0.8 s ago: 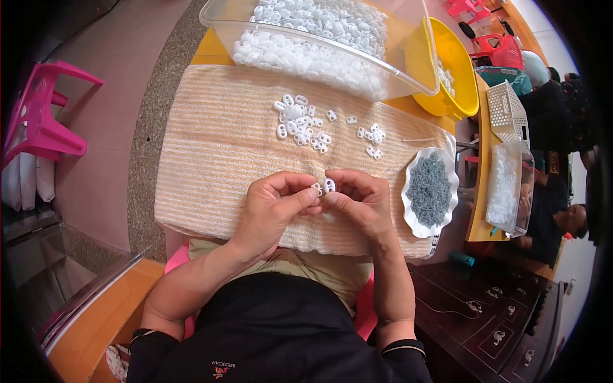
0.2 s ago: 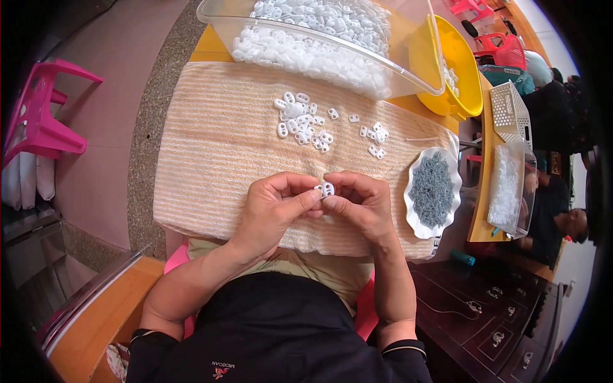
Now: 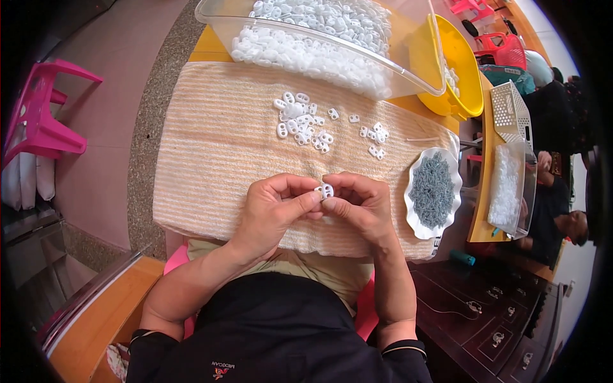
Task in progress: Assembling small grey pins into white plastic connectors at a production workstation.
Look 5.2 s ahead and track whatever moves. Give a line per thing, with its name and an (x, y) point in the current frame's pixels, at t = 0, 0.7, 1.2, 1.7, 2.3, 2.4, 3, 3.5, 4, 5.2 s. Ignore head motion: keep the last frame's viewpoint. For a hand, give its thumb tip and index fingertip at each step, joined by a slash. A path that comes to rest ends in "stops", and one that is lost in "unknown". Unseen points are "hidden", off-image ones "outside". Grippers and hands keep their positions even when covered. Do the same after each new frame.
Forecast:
white oval connector housing: (329, 191) (327, 196) (328, 198) (328, 207) (334, 211) (362, 189) hidden hidden hidden hidden
small white connector insert: (319, 191) (319, 195) (321, 198) (321, 205) hidden hidden hidden hidden hidden hidden
left hand: (316, 194)/(318, 185) (315, 199)/(318, 191) (319, 202)/(319, 195) (322, 209)/(317, 203) (324, 213)/(326, 209) (325, 209)/(332, 203) (325, 206)/(331, 198) (325, 205)/(330, 199) (325, 203)/(328, 198) (323, 202)/(326, 197)

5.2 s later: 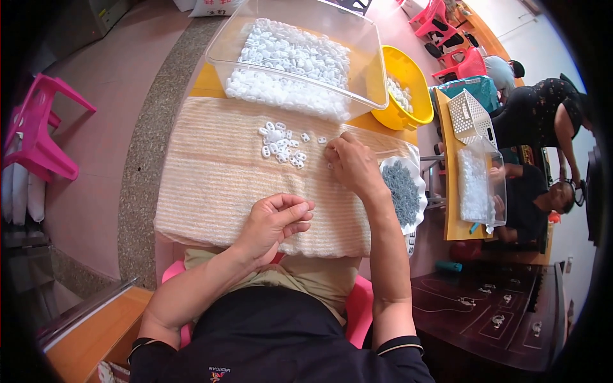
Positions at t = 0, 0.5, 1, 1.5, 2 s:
left hand: (302, 206)/(304, 203) (297, 197)/(303, 200) (303, 210)/(305, 206) (309, 218)/(311, 210) unknown
right hand: (332, 153)/(333, 150) (313, 190)/(311, 188) (316, 209)/(311, 206) (387, 201)/(391, 192) (388, 196)/(389, 194)

